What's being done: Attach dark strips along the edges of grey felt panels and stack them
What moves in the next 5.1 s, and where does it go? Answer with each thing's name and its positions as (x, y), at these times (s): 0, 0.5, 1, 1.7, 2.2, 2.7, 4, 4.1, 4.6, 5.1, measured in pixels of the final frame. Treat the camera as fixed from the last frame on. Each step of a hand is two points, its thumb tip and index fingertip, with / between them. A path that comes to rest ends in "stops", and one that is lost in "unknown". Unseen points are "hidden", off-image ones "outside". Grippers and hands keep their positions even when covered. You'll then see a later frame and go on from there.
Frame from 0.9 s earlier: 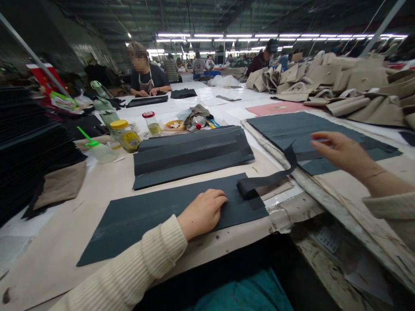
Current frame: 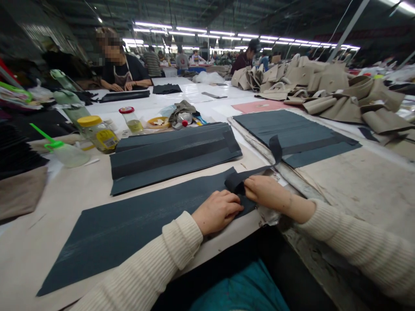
long dark fabric strip: (257, 172) (259, 171) (254, 169) (253, 168) (253, 169) (250, 162) (247, 161) (246, 162) (242, 162) (241, 161)
left hand: (238, 213)/(245, 213) (239, 214)/(247, 210) (236, 209)/(241, 205) (242, 216)/(251, 210) (238, 212)/(245, 208) (228, 202)/(236, 195) (232, 206)/(240, 201) stops
right hand: (248, 188)/(251, 193) (250, 202)/(245, 196) (257, 205)/(244, 194) (246, 190)/(246, 192) (245, 191)/(238, 181) (238, 198)/(238, 192) (240, 187)/(237, 177) (244, 195)/(238, 175) (239, 181)/(234, 181) (233, 168)/(229, 168)

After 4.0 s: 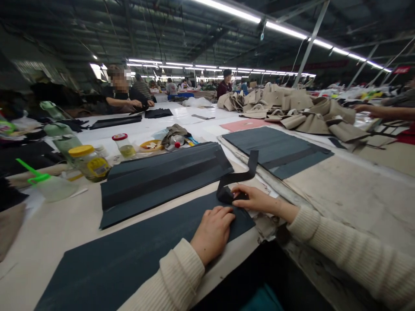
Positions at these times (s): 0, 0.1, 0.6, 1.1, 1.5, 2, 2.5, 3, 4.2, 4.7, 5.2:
long dark fabric strip: (239, 177) (238, 179) (235, 178) (234, 176) (233, 174) (238, 176) (239, 175) (239, 178) (170, 234) (156, 245) (160, 246)
left hand: (229, 225)/(237, 219) (229, 224)/(236, 217) (228, 226)/(238, 218) (228, 225)/(238, 218) (228, 226)/(239, 218) (228, 222)/(233, 220) (228, 224)/(239, 213) (230, 226)/(238, 218) (123, 265)/(126, 243) (39, 288)/(37, 275) (63, 279)/(74, 251)
right hand: (235, 204)/(231, 194) (240, 212)/(232, 192) (234, 198)/(229, 199) (227, 185)/(223, 185) (225, 183)/(223, 183) (246, 208)/(240, 208) (248, 215)/(241, 213) (243, 234)/(234, 210) (228, 218)/(219, 211) (229, 223)/(220, 214) (227, 229)/(218, 214)

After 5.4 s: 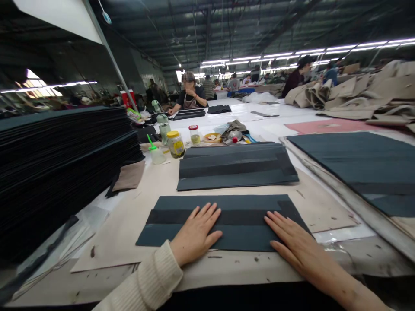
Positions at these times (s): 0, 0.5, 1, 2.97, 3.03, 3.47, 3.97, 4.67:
grey felt panel: (236, 168) (236, 168) (232, 169) (245, 196) (247, 197) (239, 211) (231, 229) (219, 228)
long dark fabric strip: (232, 169) (232, 169) (232, 169) (236, 191) (239, 192) (235, 202) (226, 223) (222, 227)
left hand: (221, 233)/(223, 210) (177, 209)/(178, 194) (274, 182)/(274, 175) (278, 222)/(283, 220) (271, 221)/(278, 218) (180, 206)/(198, 198) (169, 248)/(192, 232) (165, 255)/(177, 232)
right hand: (273, 244)/(265, 220) (289, 189)/(282, 183) (285, 179)/(283, 183) (320, 186)/(294, 196) (317, 190)/(295, 197) (301, 199)/(291, 190) (298, 214)/(294, 195) (287, 211)/(283, 197)

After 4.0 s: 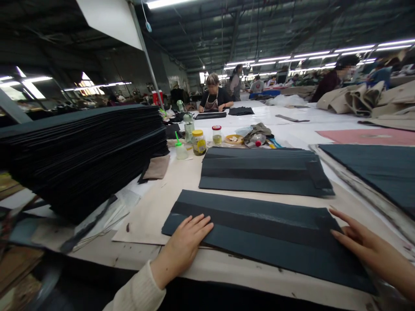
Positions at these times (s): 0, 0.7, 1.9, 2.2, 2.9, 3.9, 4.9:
grey felt panel: (256, 232) (241, 222) stops
long dark fabric strip: (250, 225) (247, 227) (242, 224) (243, 221) (241, 218) (401, 238) (407, 234)
left hand: (193, 237)/(214, 226) (191, 243)/(202, 224) (176, 205)/(182, 198) (177, 204)/(184, 201) (210, 210)/(215, 196) (212, 218)/(216, 204) (348, 276)/(363, 282)
right hand: (333, 230)/(328, 209) (320, 224)/(314, 209) (176, 215)/(175, 216) (189, 227)/(188, 232) (246, 204)/(244, 204) outside (357, 258)/(359, 265)

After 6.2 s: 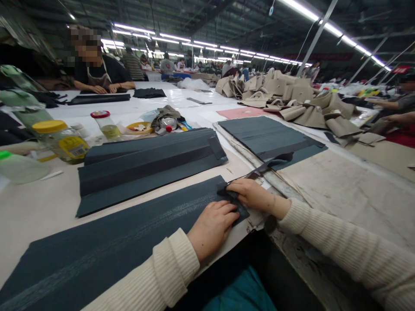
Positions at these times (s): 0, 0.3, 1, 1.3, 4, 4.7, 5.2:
grey felt panel: (126, 244) (126, 244) (126, 244) (126, 244) (126, 244) (126, 244) (135, 254)
long dark fabric strip: (259, 170) (255, 162) (260, 158) (264, 158) (152, 237) (152, 237) (138, 242)
left hand: (235, 224)/(243, 219) (234, 223)/(243, 219) (233, 223)/(243, 219) (225, 206)/(229, 207) outside (47, 309)/(51, 264) (32, 255)/(38, 249)
right hand: (237, 193)/(226, 192) (230, 183)/(220, 182) (229, 184)/(225, 183) (242, 204)/(233, 202) (242, 215)/(231, 205) (218, 225)/(206, 202) (221, 179)/(218, 179)

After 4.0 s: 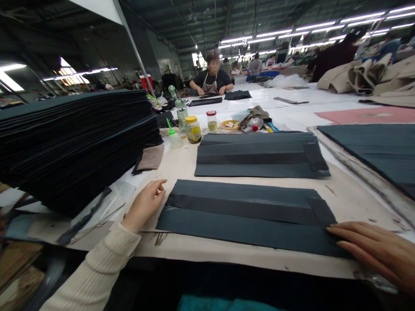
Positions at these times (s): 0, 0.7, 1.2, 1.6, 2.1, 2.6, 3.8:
grey felt panel: (246, 214) (246, 214) (242, 211) (237, 212) (241, 213) (249, 207) (242, 208)
long dark fabric strip: (241, 210) (241, 210) (230, 207) (227, 207) (230, 208) (241, 206) (236, 205)
left hand: (169, 191)/(171, 182) (183, 213)/(186, 193) (183, 184)/(182, 182) (186, 185)/(184, 183) (185, 185)/(181, 182) (188, 183)/(186, 178) (190, 165)/(192, 166)
right hand: (344, 247)/(327, 227) (304, 236)/(293, 207) (319, 191)/(312, 190) (311, 195)/(311, 194) (311, 195)/(310, 191) (313, 188)/(310, 180) (220, 172)/(220, 174)

